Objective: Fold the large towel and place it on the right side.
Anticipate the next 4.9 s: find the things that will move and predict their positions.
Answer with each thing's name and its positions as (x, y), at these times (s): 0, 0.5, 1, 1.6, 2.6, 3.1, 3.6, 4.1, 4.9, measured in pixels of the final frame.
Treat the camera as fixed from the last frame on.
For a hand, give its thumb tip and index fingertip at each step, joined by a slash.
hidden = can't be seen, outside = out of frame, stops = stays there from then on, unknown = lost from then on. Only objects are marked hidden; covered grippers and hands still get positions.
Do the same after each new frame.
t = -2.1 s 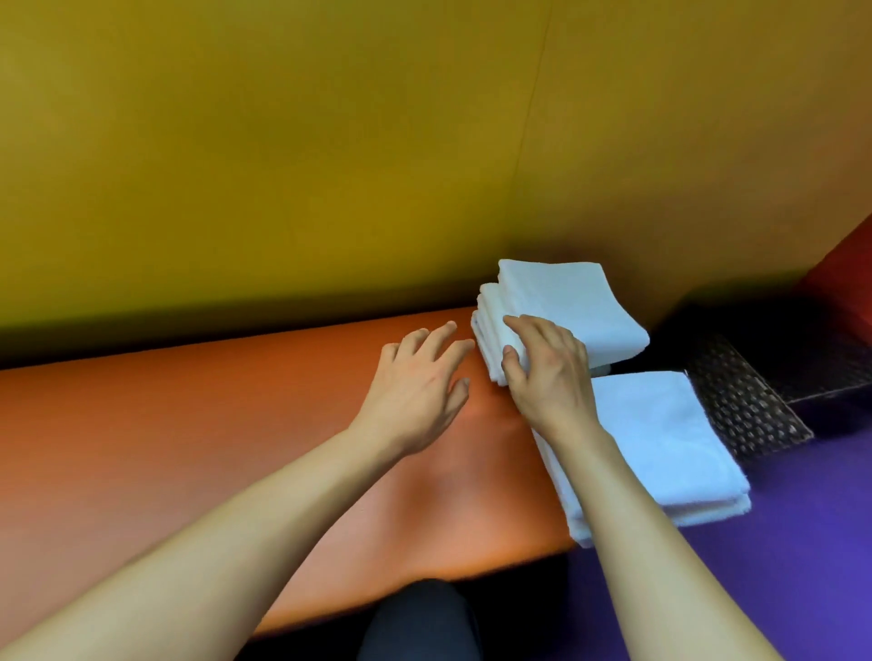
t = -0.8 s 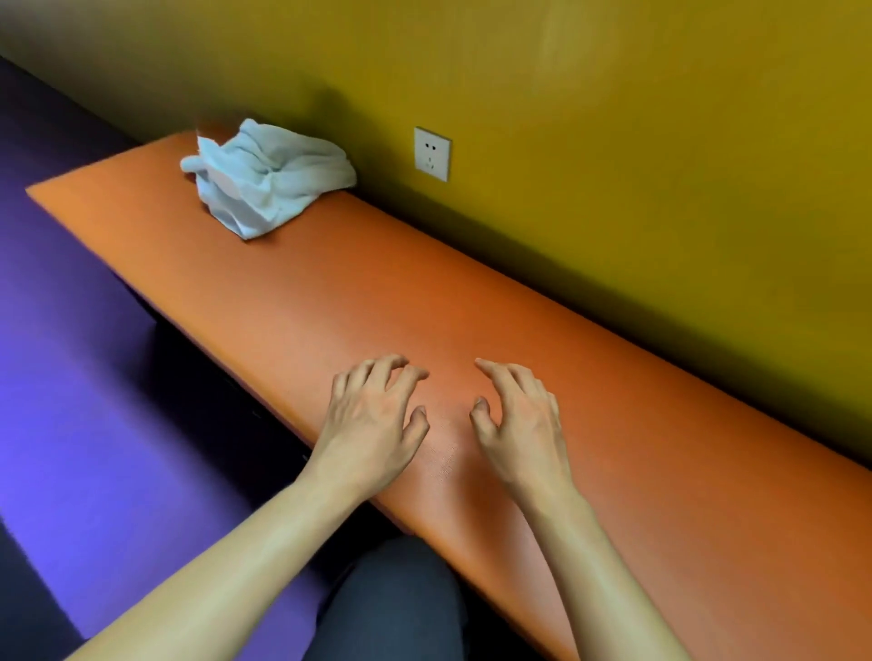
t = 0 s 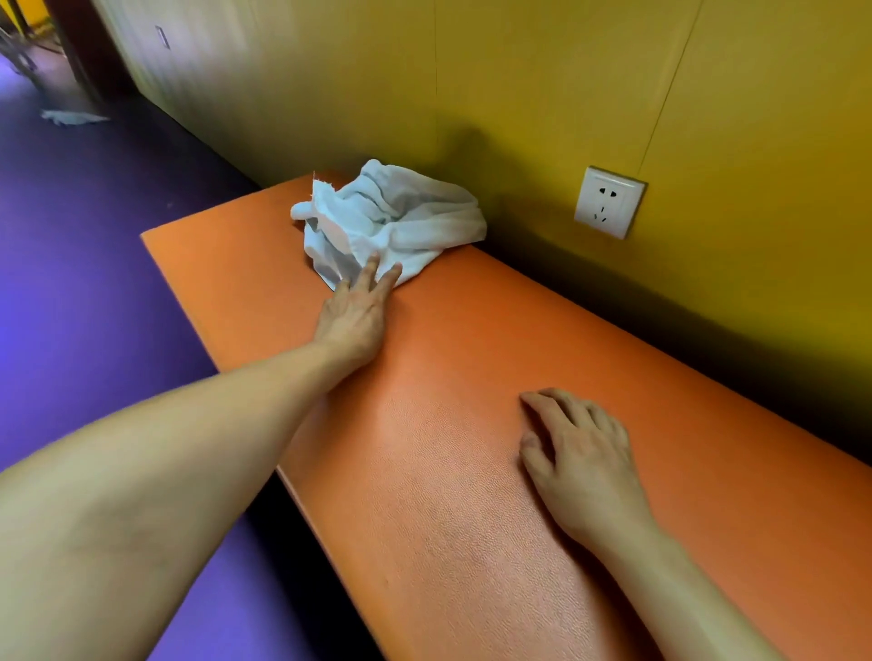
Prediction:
large white towel with embossed lettering: (386, 222) (382, 266) (510, 541) outside outside outside outside outside outside
left hand: (365, 312)/(392, 265) (410, 390)/(424, 350) outside/(707, 643) outside unknown
right hand: (527, 433)/(526, 394) (543, 463)/(538, 416) outside outside unknown

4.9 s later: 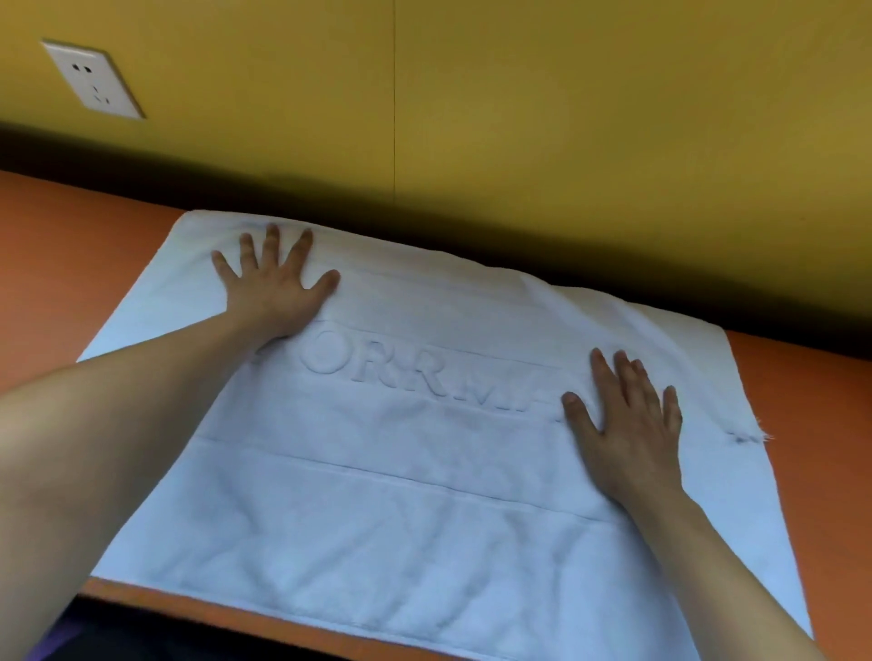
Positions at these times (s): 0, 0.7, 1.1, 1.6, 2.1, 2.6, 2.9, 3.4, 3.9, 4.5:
large white towel with embossed lettering: (429, 423) (446, 475) (454, 478) (483, 470) (506, 507) outside (577, 570) (396, 447) (408, 441) (414, 503)
left hand: (332, 273)/(305, 235) (327, 509)/(293, 445) (599, 630)/(595, 550) outside outside outside outside (119, 493)/(160, 519) (174, 513)/(133, 491) (142, 632)/(118, 617)
right hand: (575, 396)/(602, 353) (662, 506)/(685, 449) (743, 454)/(752, 419) (716, 362)/(744, 386) (781, 352)/(761, 360) outside (816, 219)/(821, 225) (427, 153)/(423, 156) (505, 376)/(502, 356) outside

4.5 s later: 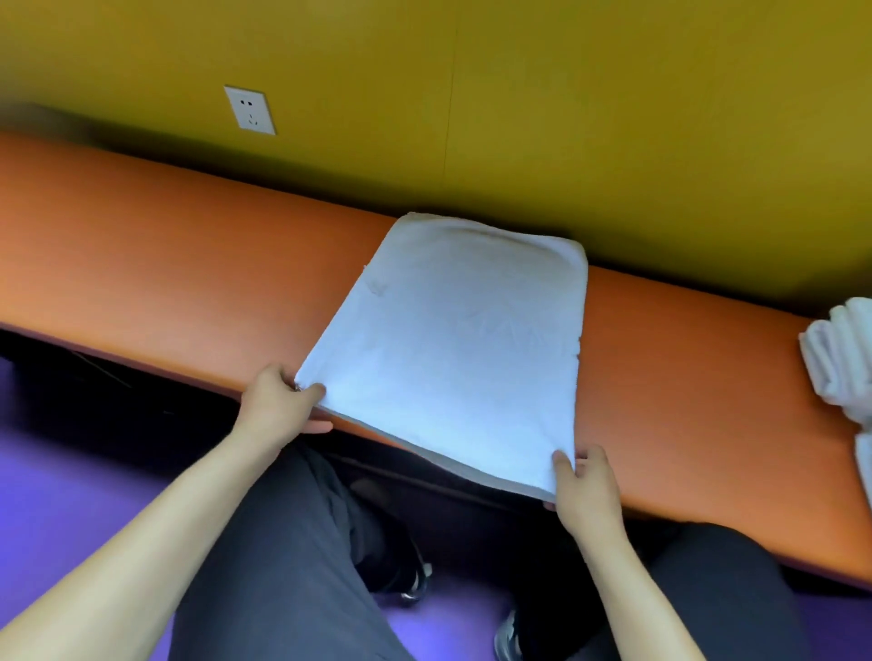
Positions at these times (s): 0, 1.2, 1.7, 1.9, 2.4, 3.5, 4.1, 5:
large white towel with embossed lettering: (456, 348) (466, 330) (464, 329) (464, 327) (497, 351) (503, 351) (515, 370) (532, 375)
left hand: (318, 392)/(302, 389) (339, 281)/(348, 281) (376, 256)/(360, 245) (439, 333)/(436, 311) (444, 345)/(470, 335) (434, 426)/(441, 407) (444, 309)/(427, 303) (477, 347)/(479, 356)
right hand: (560, 451)/(565, 459) (603, 292)/(600, 302) (562, 280)/(575, 276) (528, 297)/(521, 275) (537, 391)/(554, 371) (567, 462)/(554, 435) (582, 369)/(584, 369) (595, 376)/(601, 375)

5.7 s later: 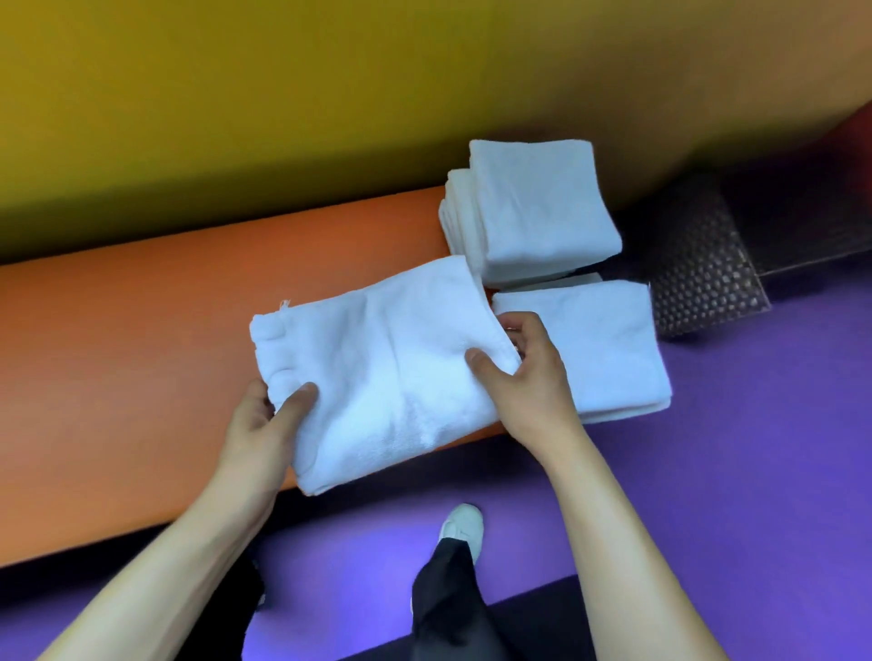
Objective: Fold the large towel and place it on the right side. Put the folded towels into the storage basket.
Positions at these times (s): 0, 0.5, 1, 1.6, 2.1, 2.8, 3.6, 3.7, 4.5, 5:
large white towel with embossed lettering: (386, 371) (600, 346) (603, 332) (591, 331) (588, 325) (609, 331) outside outside outside (794, 201)
stack of folded large white towels: (599, 348) hidden hidden hidden (539, 379) (554, 388) (742, 321) (765, 308) (773, 244) (715, 246)
left hand: (311, 388)/(311, 382) (523, 356)/(519, 346) (546, 351)/(546, 316) (544, 357)/(545, 317) (570, 351)/(542, 310) (591, 356)/(570, 309) outside outside outside (792, 213)/(783, 191)
right hand: (472, 353)/(492, 325) (682, 348)/(704, 329) (695, 324)/(693, 301) (624, 355)/(625, 306) (619, 345)/(617, 298) (646, 352)/(647, 303) outside outside outside (811, 211)/(810, 186)

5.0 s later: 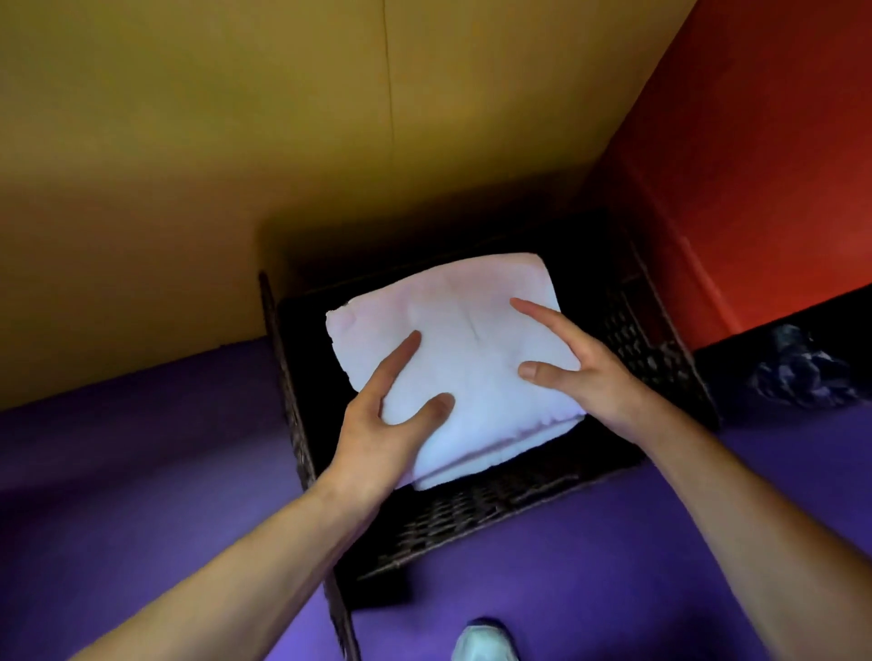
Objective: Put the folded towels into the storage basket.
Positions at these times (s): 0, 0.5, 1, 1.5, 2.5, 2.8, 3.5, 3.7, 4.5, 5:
large white towel with embossed lettering: (456, 361) (445, 407) (454, 411) (457, 399) (425, 432) (410, 424) (385, 424) stops
stack of folded large white towels: (463, 382) (452, 423) (464, 423) (464, 407) (426, 438) (410, 432) hidden hidden hidden hidden
left hand: (446, 399)/(423, 336) (401, 433)/(400, 409) (455, 385)/(404, 349) (457, 372)/(409, 372) (397, 386)/(388, 323) (398, 415)/(374, 350) (168, 484)/(160, 376) outside unknown
right hand: (516, 374)/(510, 309) (506, 372)/(524, 348) (478, 395)/(511, 402) (467, 351)/(502, 364) (396, 370)/(423, 345) (397, 368)/(432, 338) (329, 326)/(314, 217) outside unknown

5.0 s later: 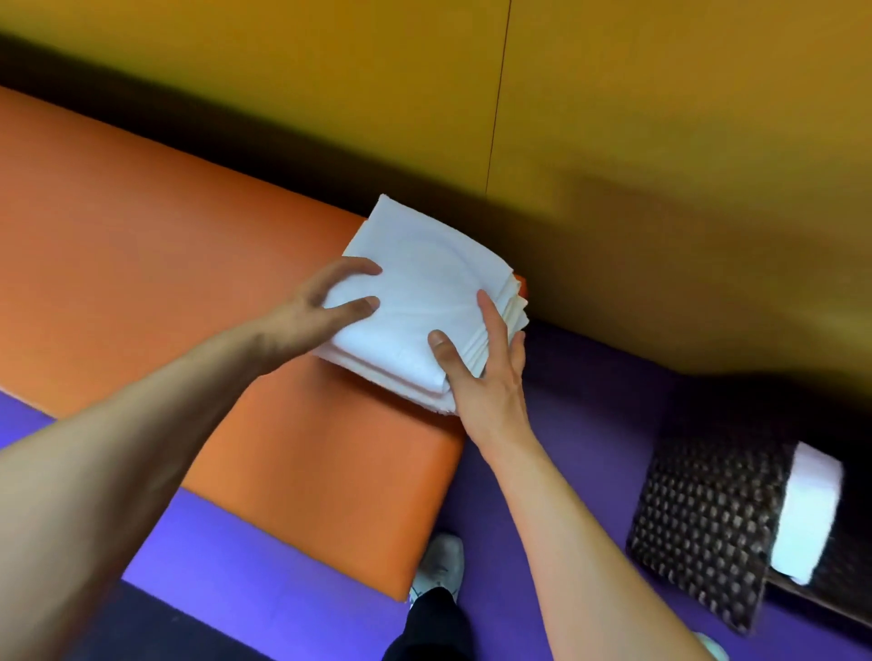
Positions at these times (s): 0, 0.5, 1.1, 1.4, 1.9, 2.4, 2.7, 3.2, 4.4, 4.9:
stack of folded small white towels: (420, 303) (428, 341) (628, 386) (787, 444) outside outside outside (857, 518) (844, 521) (857, 530)
left hand: (377, 303)/(384, 272) (386, 353)/(407, 319) (664, 429)/(652, 371) (845, 489)/(858, 440) outside outside outside outside (800, 525)/(819, 490) (819, 528)/(838, 492)
right hand: (428, 336)/(474, 287) (478, 377)/(517, 318) (736, 452)/(774, 390) outside outside outside outside outside (814, 539)/(829, 489) (868, 533)/outside

